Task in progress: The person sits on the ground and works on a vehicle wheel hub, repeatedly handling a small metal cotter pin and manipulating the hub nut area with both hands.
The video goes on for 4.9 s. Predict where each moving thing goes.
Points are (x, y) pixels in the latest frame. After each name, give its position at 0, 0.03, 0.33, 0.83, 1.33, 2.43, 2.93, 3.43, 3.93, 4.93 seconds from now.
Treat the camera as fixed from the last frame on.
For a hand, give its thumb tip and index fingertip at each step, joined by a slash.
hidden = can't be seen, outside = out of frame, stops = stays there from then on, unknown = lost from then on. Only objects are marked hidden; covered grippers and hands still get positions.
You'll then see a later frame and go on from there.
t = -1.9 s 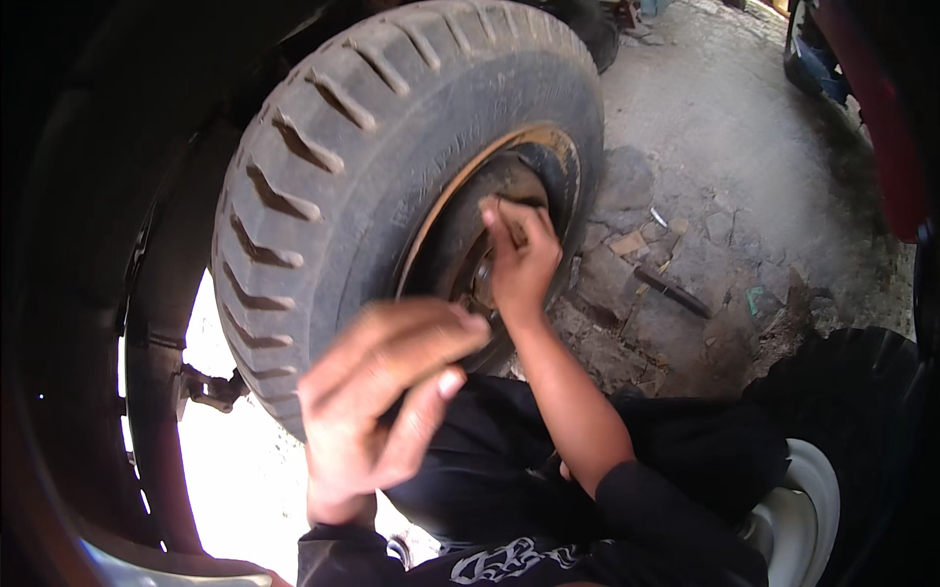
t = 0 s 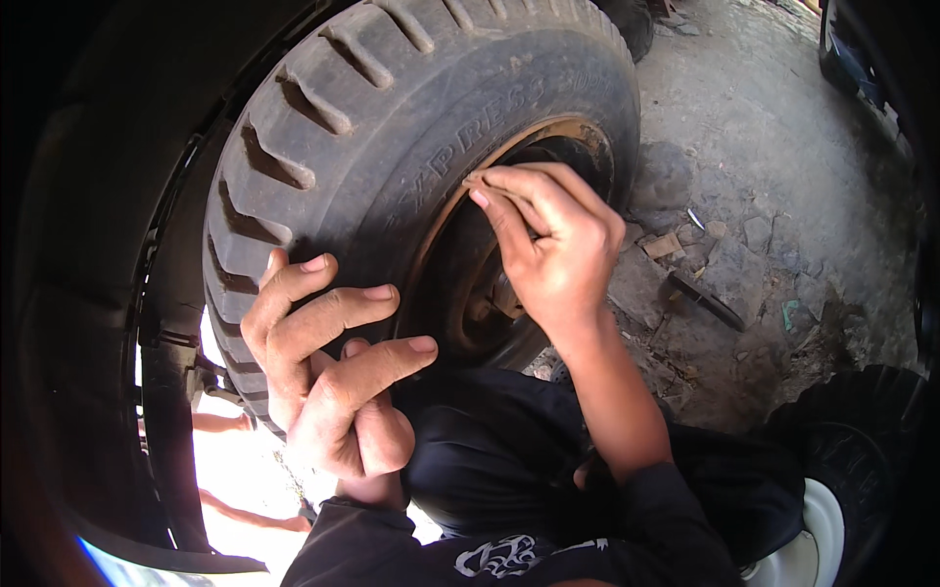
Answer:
small reddish-brown sandpaper piece: (474, 181) (478, 172) (485, 154) (491, 150) (506, 151) (498, 159) (542, 127) (536, 127) (601, 208) (609, 240)
left hand: (363, 351)/(420, 338) (363, 350)/(419, 337) (372, 337)/(424, 330) (390, 355)/(427, 324) (411, 367)/(437, 338) (454, 380)/(468, 363) (425, 353)/(447, 314) (450, 347)/(485, 320) (461, 308)/(510, 283) (537, 247)/(571, 214)
right hand: (494, 173)/(496, 159) (497, 170)/(500, 154) (490, 168)/(493, 153) (489, 168)/(494, 150) (493, 174)/(496, 160) (479, 174)/(488, 166) (520, 136)/(526, 131) (544, 126)/(546, 123) (604, 206)/(606, 193) (560, 244)/(583, 228)

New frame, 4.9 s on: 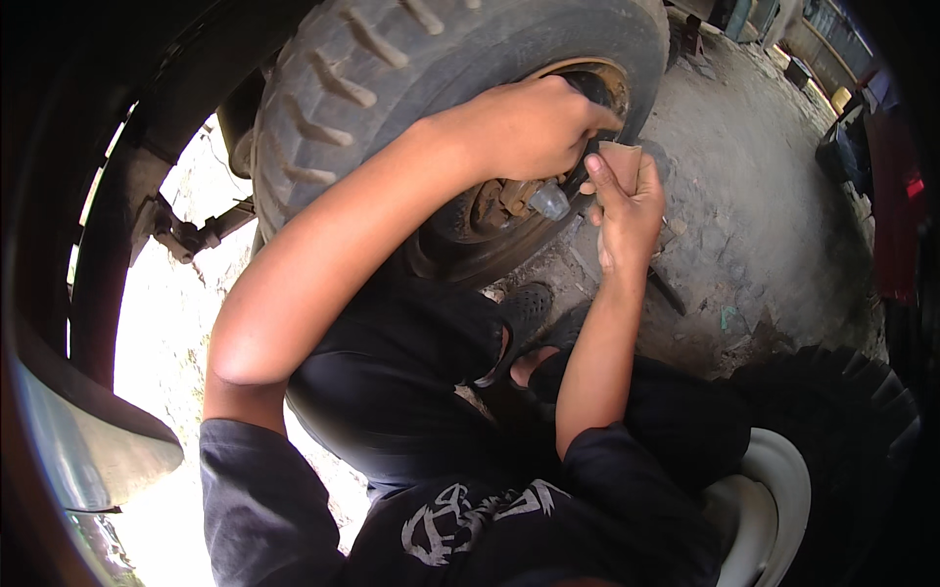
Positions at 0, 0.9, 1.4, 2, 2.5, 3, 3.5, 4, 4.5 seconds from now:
small reddish-brown sandpaper piece: (620, 166) (521, 142) (533, 148) (531, 133) (499, 171) (492, 189) (477, 192) (496, 176) (517, 130)
left hand: (573, 143)/(602, 131) (585, 15)/(590, 4) (612, 22)/outside outside (566, 2)/outside outside outside outside outside
right hand: (583, 155)/(599, 153) (479, 177)/(527, 135) (440, 197)/(526, 146) (440, 182)/(528, 144) (441, 208)/(509, 165) (441, 219)/(503, 178) (433, 228)/(487, 183) (447, 210)/(499, 169) (473, 172)/(517, 128)

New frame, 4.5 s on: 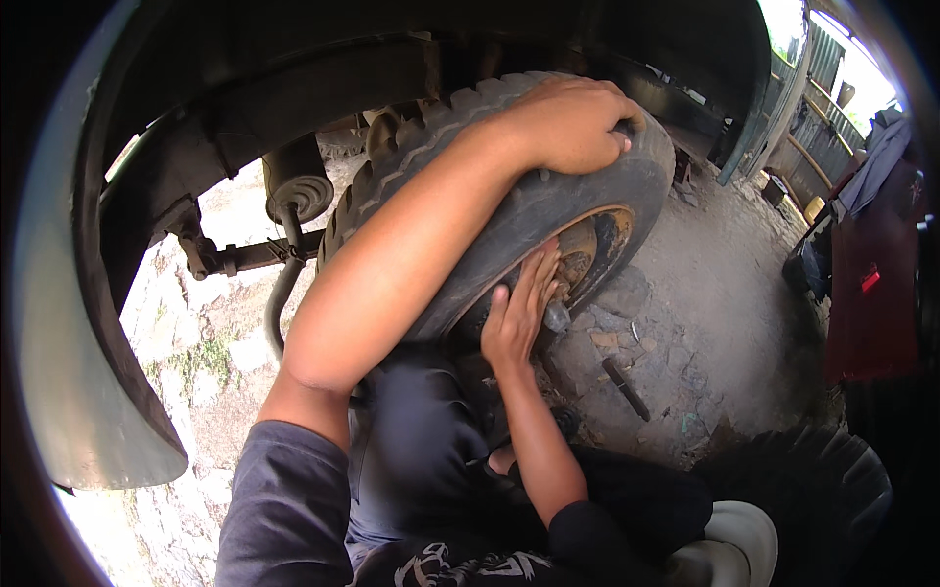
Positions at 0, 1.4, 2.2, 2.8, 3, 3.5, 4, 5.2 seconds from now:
small reddish-brown sandpaper piece: (546, 252) (565, 242) (568, 243) (578, 234) (551, 259) (573, 242) (569, 256) (571, 253)
left hand: (623, 142)/(632, 119) (627, 170)/(622, 99) (637, 154)/(628, 96) (631, 161)/(623, 98) (627, 165)/(623, 102) (629, 166)/(625, 103) (622, 167)/(614, 103) (621, 168)/(614, 104)
right hand: (505, 281)/(545, 250) (509, 269)/(559, 243) (505, 270)/(566, 247) (525, 257)/(576, 235) (506, 286)/(554, 257) (523, 266)/(569, 241) (510, 270)/(562, 260) (510, 268)/(563, 259)

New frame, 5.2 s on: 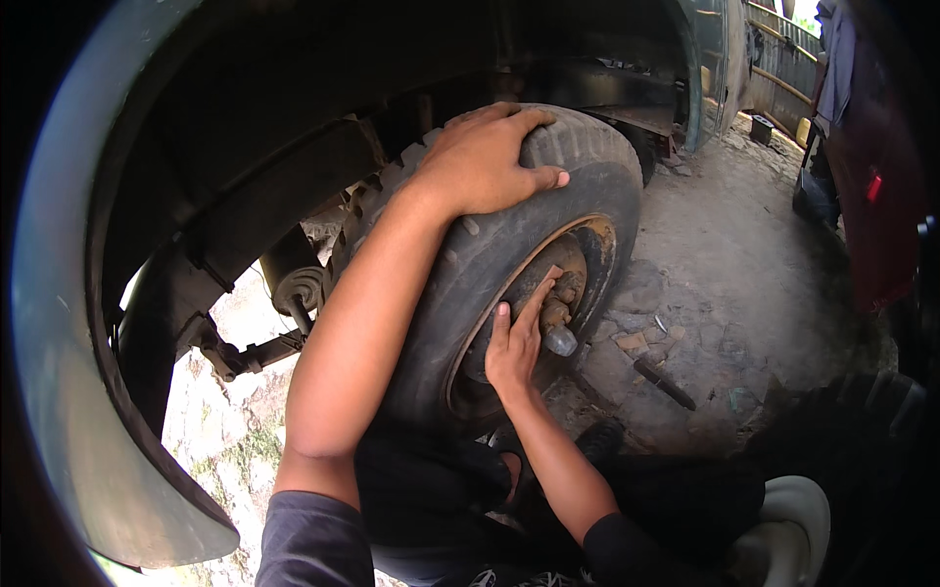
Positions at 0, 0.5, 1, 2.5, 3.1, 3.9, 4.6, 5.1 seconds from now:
small reddish-brown sandpaper piece: (552, 276) (539, 286) (519, 303) (484, 346) (487, 335) (488, 350) (489, 361) (501, 369)
left hand: (561, 182)/(539, 118) (559, 181)/(538, 114) (509, 269)/(541, 216) (508, 283)/(525, 257) (507, 275)/(517, 261) (520, 285)/(523, 277) stops
right hand: (496, 308)/(549, 283) (488, 326)/(532, 295) (478, 350)/(517, 313) (452, 385)/(485, 344) (448, 386)/(493, 341) (456, 393)/(496, 348) (462, 402)/(496, 358) (463, 401)/(502, 360)

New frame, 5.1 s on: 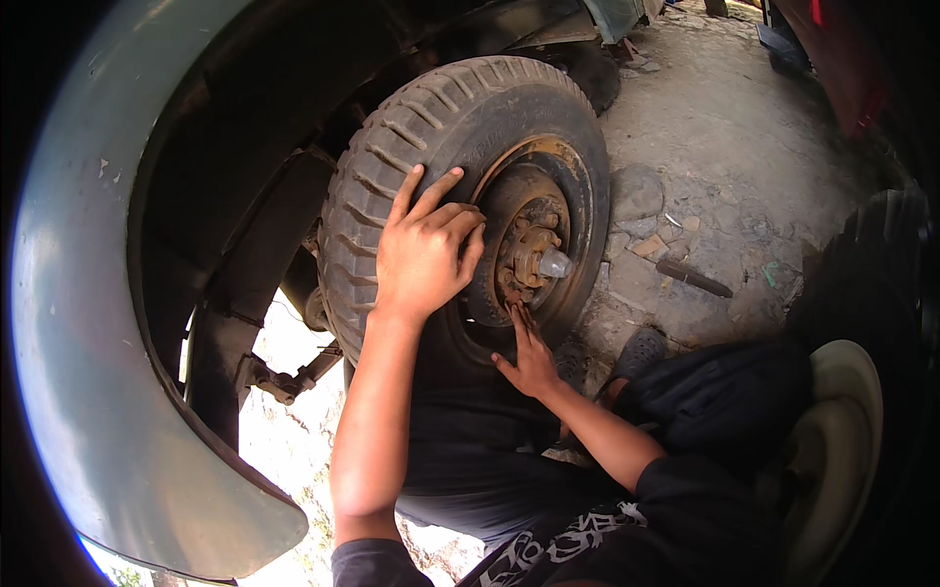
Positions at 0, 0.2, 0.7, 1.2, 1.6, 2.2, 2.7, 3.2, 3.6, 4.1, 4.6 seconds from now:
small reddish-brown sandpaper piece: (515, 311) (500, 297) (508, 307) (505, 306) (494, 294) (492, 274) (499, 223) (509, 202) (516, 205) (491, 236) (497, 216)
left hand: (472, 226)/(475, 222) (473, 225)/(476, 221) (473, 225)/(475, 221) (473, 225)/(475, 222) (475, 224)/(474, 223) (472, 225)/(476, 218) (440, 212)/(440, 187) (442, 219)/(437, 185) (446, 226)/(443, 201) (449, 228)/(449, 209) (450, 236)/(455, 219)
right hand: (490, 351)/(514, 302) (475, 345)/(504, 293) (485, 348)/(511, 300) (480, 341)/(509, 296) (469, 343)/(496, 289) (479, 334)/(480, 289) (506, 290)/(493, 238) (505, 285)/(498, 222) (503, 289)/(494, 232) (501, 296)/(481, 258) (496, 286)/(481, 247)

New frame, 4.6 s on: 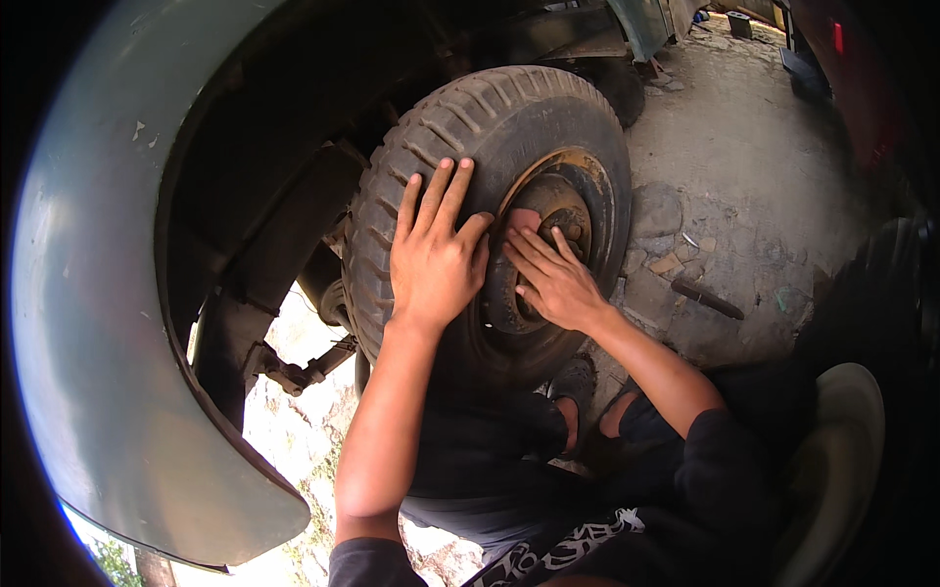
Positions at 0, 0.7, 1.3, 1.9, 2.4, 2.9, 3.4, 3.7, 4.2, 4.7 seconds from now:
small reddish-brown sandpaper piece: (523, 223) (512, 255) (520, 247) (535, 226) (521, 245) (571, 251) (658, 297) stops
dark wire brush: (708, 298) (708, 298) (708, 298) (708, 298) (708, 298) (708, 298) (708, 298) (714, 299) (686, 295) (605, 222)
left hand: (480, 238)/(486, 222) (483, 236)/(487, 221) (486, 237)/(489, 223) (487, 245)/(487, 231) (488, 235)/(488, 223) (499, 244)/(497, 231) (557, 323)/(572, 296) (558, 335)/(576, 313) (536, 315)/(561, 294) (443, 246)/(472, 224)
right hand: (518, 292)/(506, 252) (513, 318)/(499, 274) (498, 324)/(499, 271) (511, 310)/(510, 262) (523, 286)/(510, 264) (566, 244)/(579, 241) (661, 297)/(671, 286) (696, 305)/(708, 292) (687, 302)/(699, 299) (602, 236)/(623, 220)

